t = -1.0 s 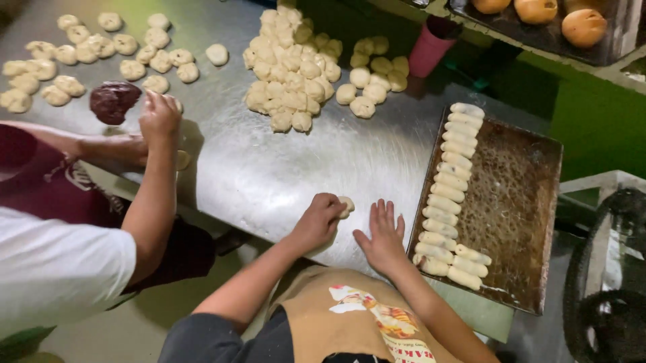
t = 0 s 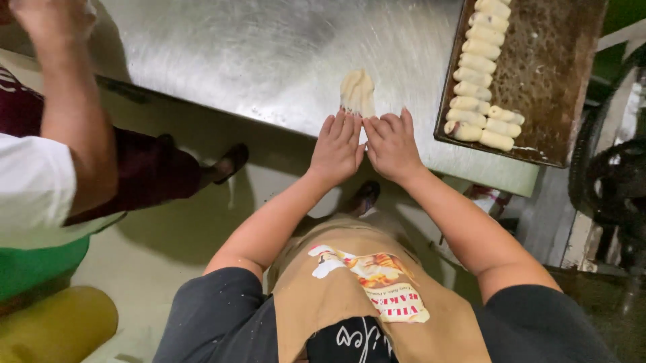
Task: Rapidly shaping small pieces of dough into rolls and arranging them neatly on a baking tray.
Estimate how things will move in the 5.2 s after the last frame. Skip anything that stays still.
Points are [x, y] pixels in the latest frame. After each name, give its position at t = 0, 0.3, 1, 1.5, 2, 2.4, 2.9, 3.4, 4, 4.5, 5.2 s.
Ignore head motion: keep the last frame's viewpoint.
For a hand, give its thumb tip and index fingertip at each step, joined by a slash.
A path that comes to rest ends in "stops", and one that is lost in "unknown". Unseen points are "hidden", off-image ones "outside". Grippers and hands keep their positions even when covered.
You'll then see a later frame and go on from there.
small filled dough piece: [356, 96] [355, 99] [355, 114] [349, 109] [351, 120] [360, 125] [504, 103] [492, 105] stops
small filled dough piece: outside outside outside outside outside outside outside outside [366, 76] [361, 80] [345, 88]
left hand: [365, 147]/[359, 121] [352, 158]/[352, 136] [358, 94]/[346, 93] [349, 99]/[342, 90] [350, 121]/[348, 109] [360, 126]/[360, 116] [497, 105]/[499, 96] outside [365, 87]/[361, 72] [358, 103]/[363, 72] [343, 153]/[340, 122]
right hand: [367, 141]/[365, 122] [359, 147]/[354, 130] [358, 100]/[358, 89] [345, 102]/[353, 86] [349, 122]/[357, 112] [360, 129]/[365, 119] [507, 107]/[505, 96] [500, 112]/[504, 94] [368, 104]/[389, 77] [345, 106]/[360, 74] [348, 131]/[349, 122]

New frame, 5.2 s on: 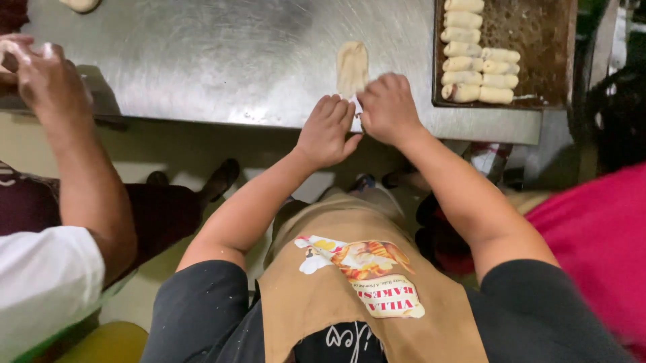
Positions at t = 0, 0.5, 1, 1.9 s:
small filled dough piece: [351, 71] [351, 61] [361, 84] [354, 81]
left hand: [362, 139]/[352, 107] [353, 74]/[337, 46] [363, 65]/[349, 71] [356, 87]/[346, 72]
right hand: [361, 115]/[359, 105] [351, 80]/[364, 43] [364, 72]/[366, 65] [352, 91]/[359, 73]

